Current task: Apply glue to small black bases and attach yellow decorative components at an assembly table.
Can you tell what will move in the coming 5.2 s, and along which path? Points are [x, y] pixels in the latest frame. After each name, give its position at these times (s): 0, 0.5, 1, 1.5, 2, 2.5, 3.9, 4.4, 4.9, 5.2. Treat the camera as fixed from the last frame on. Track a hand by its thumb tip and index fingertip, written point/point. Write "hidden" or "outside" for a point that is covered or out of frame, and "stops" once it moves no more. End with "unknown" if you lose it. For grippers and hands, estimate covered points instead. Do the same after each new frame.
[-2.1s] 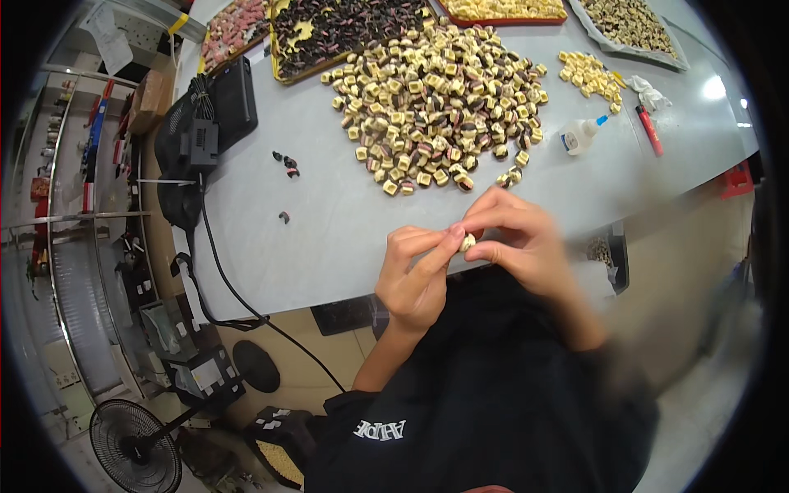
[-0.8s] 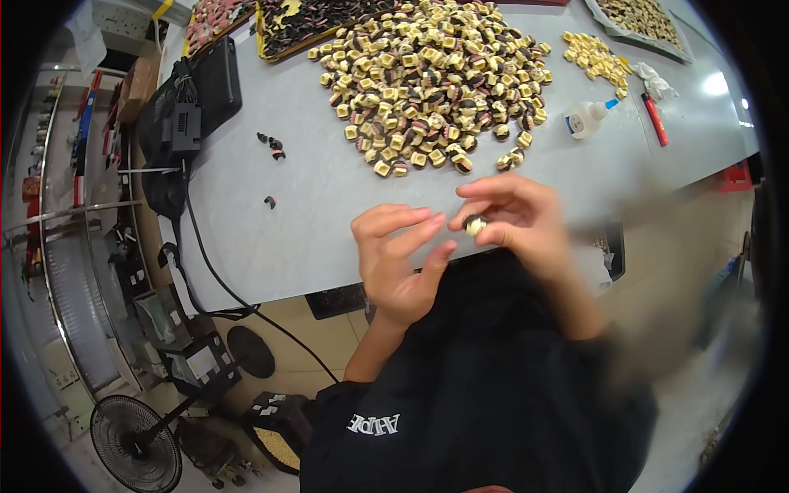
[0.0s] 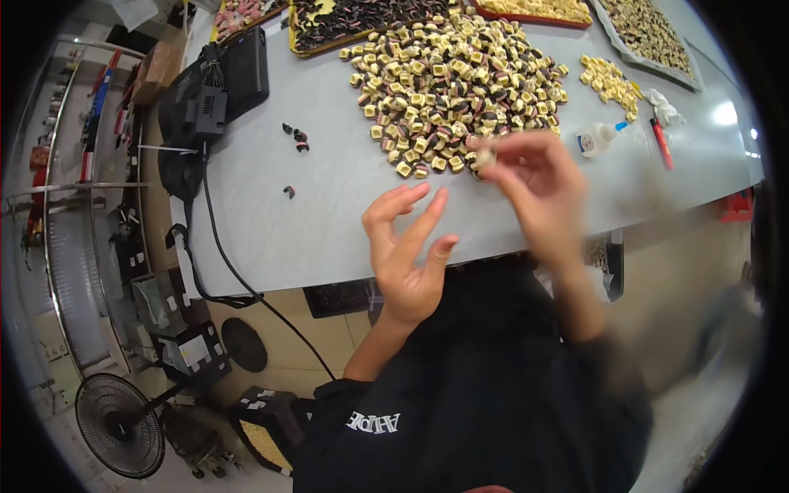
glue bottle with blue nozzle: [597, 138] [595, 139] [594, 139] [594, 139] [575, 145] [545, 175] [533, 188] stops
small black curved base: [290, 191] [290, 191] [319, 194] [354, 198] [394, 204] [449, 222] [447, 230] stops
left hand: [457, 233]/[450, 205] [310, 219]/[295, 203] [295, 199]/[296, 181] [324, 200]/[318, 194] [401, 208]/[390, 196] [456, 232]/[442, 197] [463, 244]/[443, 207] stops
right hand: [485, 181]/[493, 148] [637, 178]/[646, 166] [631, 171]/[639, 159] [583, 158]/[613, 134] [575, 155]/[575, 133] [567, 165]/[541, 150] [545, 179]/[527, 173] [546, 178]/[526, 168] stops

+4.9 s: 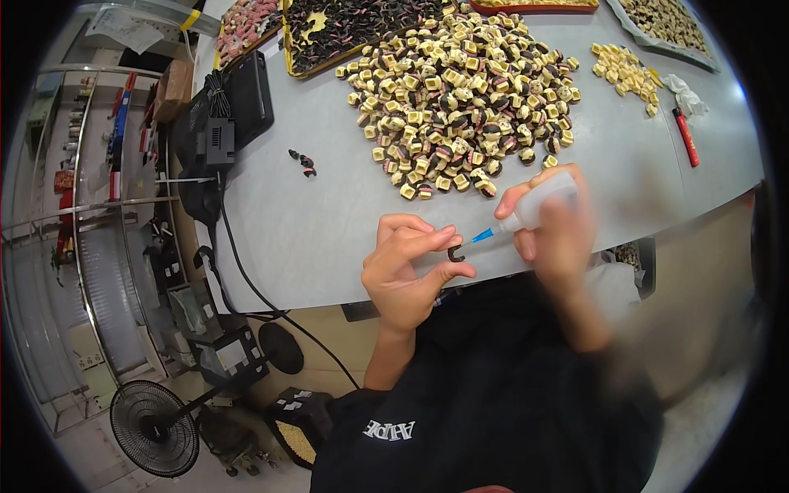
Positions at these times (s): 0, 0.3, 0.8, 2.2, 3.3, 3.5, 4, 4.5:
glue bottle with blue nozzle: [540, 203] [541, 202] [615, 163] [608, 160] stops
small black curved base: [455, 254] [455, 252] [442, 252] [450, 260] [524, 205] [512, 192] hidden hidden
yellow decorative component: hidden hidden hidden [468, 263] [528, 202] [519, 189] hidden hidden
left hand: [474, 268]/[449, 230] [474, 264]/[450, 229] [460, 262]/[437, 228] [468, 272]/[445, 241] [419, 267]/[421, 233] [420, 259]/[424, 231] [422, 246]/[425, 228] [372, 211]/[370, 192]
right hand: [554, 195]/[536, 185] [559, 196]/[539, 180] [611, 168]/[631, 145] [481, 264]/[472, 236] [537, 211]/[508, 194] [526, 198]/[505, 177] [488, 115]/[485, 106] [629, 155]/[640, 123]

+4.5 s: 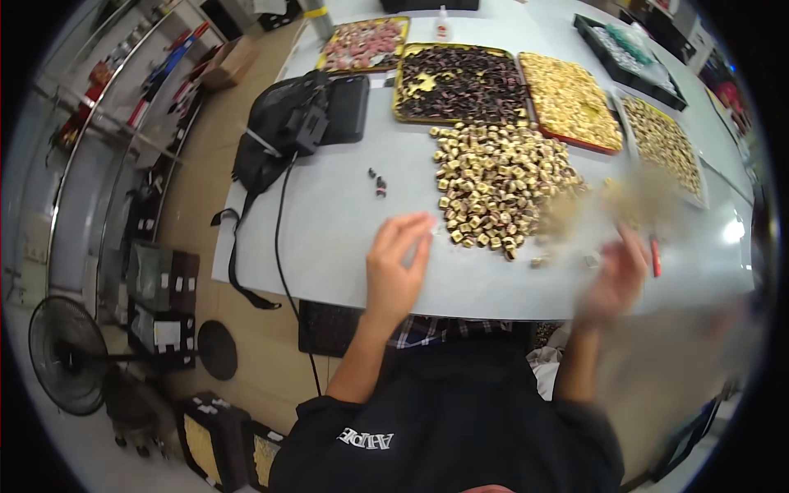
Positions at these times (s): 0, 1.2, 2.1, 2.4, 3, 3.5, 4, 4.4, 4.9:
glue bottle with blue nozzle: [592, 259] [592, 259] [564, 270] [543, 272] [548, 275] [549, 274] [551, 272] [553, 271] [609, 249]
small black curved base: [381, 192] hidden [473, 268] [477, 282] [484, 291] [484, 290] [483, 295] [481, 290] [473, 282]
left hand: [429, 238]/[435, 223] [387, 194]/[382, 185] [473, 275]/[468, 257] [480, 290]/[473, 270] [487, 300]/[478, 280] [486, 298]/[479, 280] [486, 305]/[474, 286] [486, 302]/[473, 281] [477, 296]/[464, 271]
right hand: [610, 246]/[621, 226] [612, 267]/[629, 257] [575, 265]/[564, 252] [566, 263]/[546, 253] [568, 272]/[548, 261] [568, 271]/[548, 262] [570, 268]/[550, 261] [571, 269]/[552, 262] [604, 253]/[622, 243]

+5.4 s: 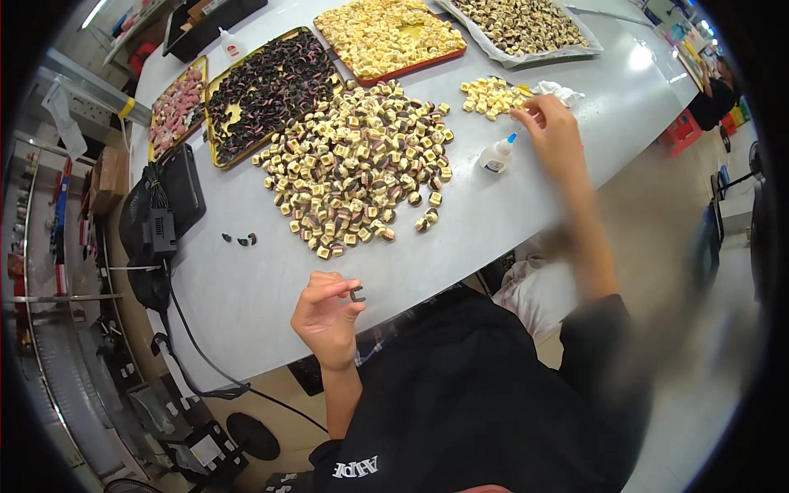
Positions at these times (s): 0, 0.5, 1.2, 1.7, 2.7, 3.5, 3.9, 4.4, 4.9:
glue bottle with blue nozzle: [497, 157] [497, 157] [497, 157] hidden hidden hidden hidden hidden [434, 221]
small black curved base: [356, 295] [354, 295] [351, 288] [328, 289] hidden hidden hidden hidden hidden
yellow decorative component: hidden hidden [358, 285] [333, 291] hidden hidden hidden hidden hidden
small black curved base: [243, 242] [243, 242] [243, 242] [243, 242] [243, 242] [250, 239] [272, 248] [307, 261] [366, 287]
left hand: [370, 304]/[343, 287] [366, 305]/[346, 295] [358, 297]/[344, 286] [341, 293]/[328, 274] [254, 247]/[242, 237] [257, 244]/[248, 239] [260, 255]/[257, 247] [309, 268]/[301, 249] [376, 290]/[325, 248]
right hand: [523, 116]/[529, 109] [472, 239]/[489, 222] [371, 291]/[368, 282] [371, 292]/[359, 290] [540, 205]/[527, 189] [538, 176]/[545, 155] [505, 162]/[517, 141] [505, 171]/[504, 148] [455, 204]/[428, 197]

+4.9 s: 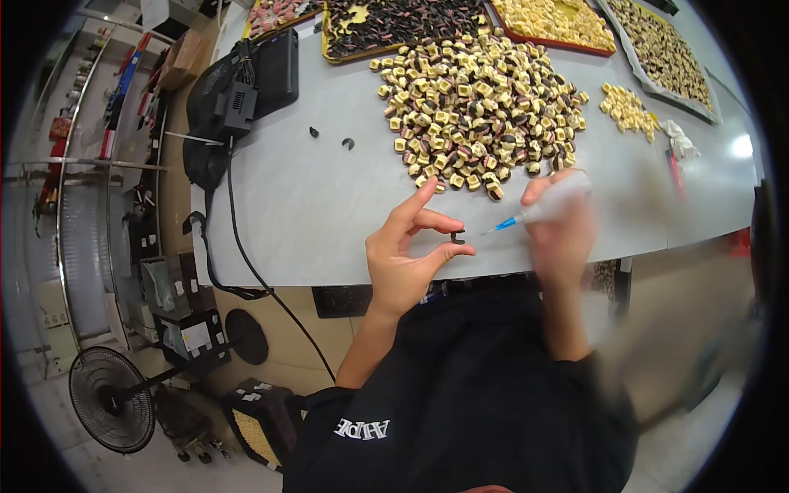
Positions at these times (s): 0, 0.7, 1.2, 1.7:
glue bottle with blue nozzle: [555, 201] [532, 207] stops
left hand: [461, 243]/[431, 180] [466, 249]/[437, 190] [468, 252]/[437, 194] [470, 254]/[437, 198]
right hand: [576, 193]/[551, 174] [545, 201]/[536, 192] [548, 202]/[543, 194] [549, 199]/[543, 192]

